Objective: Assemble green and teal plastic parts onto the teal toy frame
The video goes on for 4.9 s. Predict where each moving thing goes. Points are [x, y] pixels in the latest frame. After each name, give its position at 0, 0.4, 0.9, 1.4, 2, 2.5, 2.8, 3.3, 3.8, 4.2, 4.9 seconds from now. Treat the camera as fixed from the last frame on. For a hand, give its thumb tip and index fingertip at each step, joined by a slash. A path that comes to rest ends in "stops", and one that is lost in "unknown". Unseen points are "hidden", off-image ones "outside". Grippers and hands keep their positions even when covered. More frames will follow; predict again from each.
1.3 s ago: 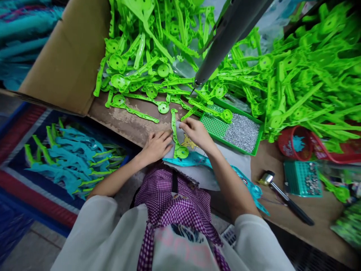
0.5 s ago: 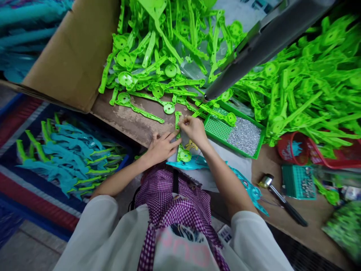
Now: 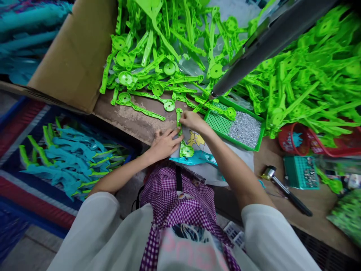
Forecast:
left hand: [178, 143]/[183, 139] [176, 118]/[181, 116] [178, 121]/[180, 118] [179, 121]/[179, 118] [180, 122]/[180, 118] [181, 122]/[180, 119] [180, 123]/[181, 119] [180, 122]/[181, 119] [180, 122]/[181, 119] [179, 121]/[182, 118] [179, 128]/[180, 128]
right hand: [180, 121]/[180, 122] [179, 121]/[180, 122] [185, 119]/[185, 121] [180, 131]/[175, 130] [184, 136]/[187, 140] [188, 129]/[183, 127] [182, 138]/[181, 138] [183, 138]/[183, 138] [183, 138]/[182, 138] [183, 137]/[180, 133] [184, 137]/[181, 132]

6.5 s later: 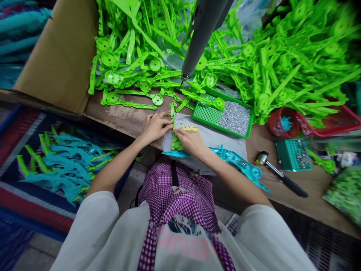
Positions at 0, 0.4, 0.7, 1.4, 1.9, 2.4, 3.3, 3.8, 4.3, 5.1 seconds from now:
left hand: [172, 126]/[173, 124] [172, 126]/[174, 124] [174, 128]/[174, 124] [175, 132]/[173, 123] [175, 133]/[173, 123] [179, 136]/[178, 127] [182, 150]/[183, 146] [184, 151]/[183, 147] [184, 151]/[184, 147] [185, 152]/[189, 147]
right hand: [179, 136]/[172, 134] [178, 135]/[176, 137] [178, 144]/[175, 143] [184, 143]/[179, 141] [191, 150]/[184, 145] [192, 151]/[187, 147] [197, 147]/[193, 149] [198, 147]/[196, 147] [198, 146]/[196, 148] [203, 145]/[203, 146]

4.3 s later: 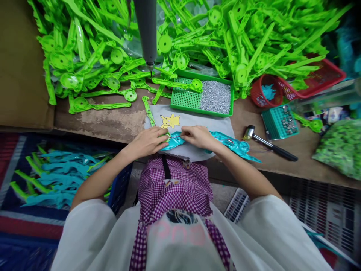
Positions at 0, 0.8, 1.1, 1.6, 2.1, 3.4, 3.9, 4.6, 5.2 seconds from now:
left hand: [168, 144]/[168, 140] [169, 145]/[174, 139] [169, 144]/[174, 139] [169, 144]/[174, 139] [139, 139]/[140, 132] [153, 125]/[147, 118] [153, 120]/[148, 117] [138, 113]/[137, 106] [133, 112]/[134, 108]
right hand: [182, 136]/[181, 138] [187, 134]/[187, 135] [192, 133]/[192, 136] [193, 134]/[194, 137] [183, 133]/[182, 132] [158, 137]/[154, 129] [158, 137]/[154, 128] [203, 69]/[198, 71] [224, 62]/[226, 64]

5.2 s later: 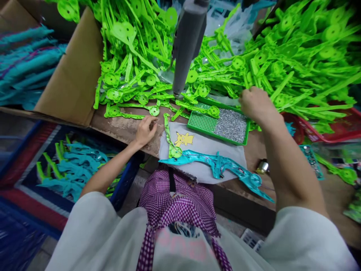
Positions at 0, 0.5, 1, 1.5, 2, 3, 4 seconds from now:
clear plastic insert: hidden [158, 144] [163, 136] [165, 136] stops
left hand: [154, 125]/[156, 122] [170, 151]/[163, 142] [166, 139]/[162, 129] [168, 138]/[163, 125] [167, 135]/[167, 127] [166, 129]/[163, 123] [164, 129]/[160, 120]
right hand: [243, 99]/[245, 100] [182, 158]/[178, 151] [187, 152]/[185, 147] [185, 154]/[183, 147] [182, 157]/[178, 149] [216, 132]/[206, 125] [214, 118]/[211, 115]

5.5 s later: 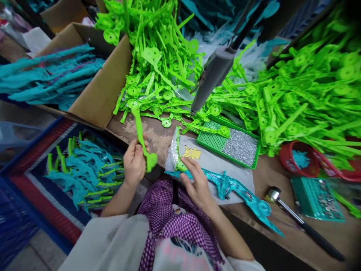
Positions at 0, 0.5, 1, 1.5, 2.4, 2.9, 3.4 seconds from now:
teal toy frame: [223, 184] [223, 184] [223, 184] [223, 184] [234, 179] [229, 179] [229, 179]
green arm cover half: [140, 137] [176, 148] [178, 150] [179, 150] [181, 152] stops
gray electric screwdriver: [213, 77] [213, 77] [213, 77] [213, 77] [213, 77] [213, 77] [243, 102]
left hand: [143, 141]/[148, 131] [175, 140]/[180, 141] [176, 137]/[180, 132] [177, 137]/[180, 135] [179, 146]/[179, 138] stops
right hand: [180, 174]/[177, 159] [179, 176]/[179, 159] [181, 170]/[179, 158] [181, 171]/[179, 159] [190, 177]/[182, 171] [209, 106]/[220, 84] [236, 100]/[222, 104]

